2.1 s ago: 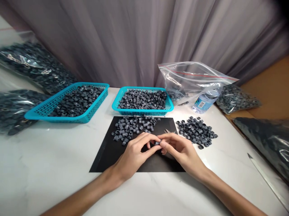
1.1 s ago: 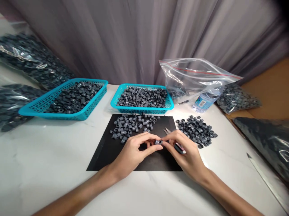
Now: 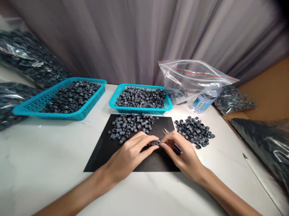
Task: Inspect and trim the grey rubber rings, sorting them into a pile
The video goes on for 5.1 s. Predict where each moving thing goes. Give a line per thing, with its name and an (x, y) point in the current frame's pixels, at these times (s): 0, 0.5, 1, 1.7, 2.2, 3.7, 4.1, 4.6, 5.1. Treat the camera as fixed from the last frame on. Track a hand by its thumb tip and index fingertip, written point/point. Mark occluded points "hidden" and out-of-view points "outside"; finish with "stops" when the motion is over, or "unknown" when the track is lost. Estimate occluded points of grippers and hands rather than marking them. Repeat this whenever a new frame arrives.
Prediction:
left hand: (154, 148)/(160, 141) (153, 147)/(159, 143) (154, 147)/(160, 144) (153, 146)/(158, 142) (154, 148)/(160, 144) (158, 144)/(160, 138) (158, 143)/(159, 138) (154, 145)/(156, 139) (154, 145)/(159, 143)
right hand: (164, 145)/(162, 145) (163, 146)/(160, 146) (162, 147)/(158, 144) (162, 149)/(155, 141) (161, 146)/(158, 146) (163, 143)/(160, 142) stops

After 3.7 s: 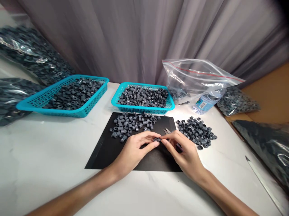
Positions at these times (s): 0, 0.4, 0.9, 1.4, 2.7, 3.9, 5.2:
grey rubber ring: (160, 140) (163, 140) (159, 140) (158, 142) (160, 139) (165, 135) (160, 140)
left hand: (160, 143)/(162, 137) (160, 141)/(161, 137) (156, 144)/(158, 138) (156, 144)/(160, 142) (159, 144)/(160, 138) (153, 138)/(159, 136) (154, 136)/(160, 137)
right hand: (165, 142)/(161, 140) (164, 145)/(161, 140) (165, 143)/(162, 142) (164, 143)/(161, 141) (165, 142)/(163, 138) (168, 138)/(168, 138) (163, 143)/(160, 139)

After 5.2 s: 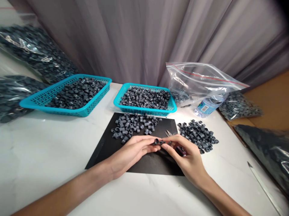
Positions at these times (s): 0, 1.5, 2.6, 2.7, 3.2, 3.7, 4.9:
grey rubber ring: (162, 143) (161, 147) (154, 147) (153, 147) hidden hidden hidden
left hand: (156, 139)/(161, 140) (159, 140)/(163, 145) (158, 139)/(161, 145) (157, 138)/(160, 144) (168, 120)/(167, 130) (191, 77)/(196, 78) (145, 137)/(147, 136)
right hand: (165, 146)/(162, 142) (165, 145)/(158, 141) (169, 141)/(162, 138) (170, 141)/(163, 138) (167, 142)/(160, 136) (162, 149)/(156, 140) (158, 154)/(150, 146)

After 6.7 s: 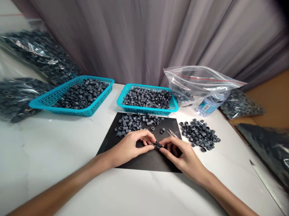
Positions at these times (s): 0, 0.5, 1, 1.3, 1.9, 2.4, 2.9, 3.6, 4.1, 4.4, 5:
grey rubber ring: (159, 147) (161, 146) (161, 146) (160, 145) (160, 146) (160, 145) (161, 144) (160, 144) (160, 143) (159, 146) (156, 142)
left hand: (155, 147)/(157, 144) (157, 148)/(159, 143) (156, 146)/(159, 142) (157, 148)/(159, 144) (157, 148)/(158, 145) (157, 148)/(159, 145) (156, 147)/(159, 144) (157, 147)/(160, 144) (157, 146)/(160, 143) (158, 148)/(160, 143) (152, 135)/(154, 136)
right hand: (162, 149)/(160, 146) (163, 148)/(160, 146) (163, 147)/(160, 145) (162, 147)/(160, 145) (163, 147)/(160, 141) (163, 146)/(161, 139) (162, 147)/(161, 144) (162, 147)/(161, 144) (162, 146)/(160, 143) (162, 148)/(160, 144) (161, 151)/(153, 146)

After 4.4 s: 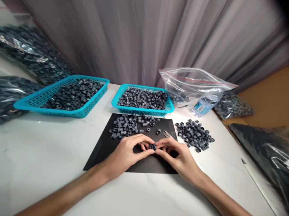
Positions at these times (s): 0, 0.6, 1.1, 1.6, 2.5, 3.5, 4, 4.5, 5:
small thread snips: (168, 135) (167, 134) (167, 135) (167, 135) (166, 132) (166, 133) (167, 134) (173, 140) (169, 143)
grey rubber ring: (152, 146) (149, 145) (146, 145) (144, 153) hidden hidden hidden hidden hidden
grey rubber ring: (158, 131) (158, 131) (158, 131) (158, 131) (159, 138) (157, 144) (153, 150) hidden hidden
grey rubber ring: (148, 130) (148, 130) (148, 130) (148, 130) (148, 130) (148, 130) (148, 130) (148, 130) (155, 142)
left hand: (154, 150)/(156, 145) (148, 137)/(150, 138) (150, 139)/(154, 139) (149, 143)/(155, 147) (151, 143)/(156, 143) (152, 141)/(154, 145) (150, 139)/(155, 143) (151, 139)/(151, 146) (148, 136)/(153, 145)
right hand: (158, 150)/(155, 146) (156, 153)/(148, 148) (161, 148)/(157, 143) (160, 152)/(156, 145) (164, 142)/(160, 137) (161, 147)/(158, 142) (157, 151)/(153, 147) (157, 146)/(148, 134) (158, 143)/(155, 141)

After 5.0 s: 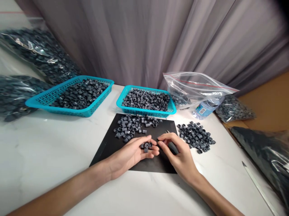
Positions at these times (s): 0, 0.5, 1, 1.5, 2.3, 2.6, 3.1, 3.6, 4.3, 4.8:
small thread snips: (172, 143) (169, 134) (175, 140) (179, 147) (180, 148) (166, 144) (168, 144) (169, 136) (166, 143) (169, 141)
grey rubber ring: (158, 141) (150, 147) hidden hidden hidden hidden hidden hidden hidden hidden
grey rubber ring: hidden hidden hidden hidden hidden hidden hidden (157, 132) (152, 138) (151, 137)
left hand: (152, 135)/(157, 144) (150, 136)/(158, 144) (153, 141)/(152, 155) (146, 134)/(143, 144) (146, 134)/(143, 138) (153, 137)/(153, 142) (149, 134)/(149, 139) (149, 138)/(152, 142) (152, 134)/(152, 144) (150, 134)/(150, 143)
right hand: (162, 142)/(159, 140) (162, 148)/(153, 146) (157, 145)/(146, 139) (150, 143)/(144, 137) (151, 145)/(146, 141) (152, 142)/(152, 139) (155, 140)/(153, 136) (158, 136)/(156, 132) (153, 140)/(151, 137) (155, 138)/(152, 134)

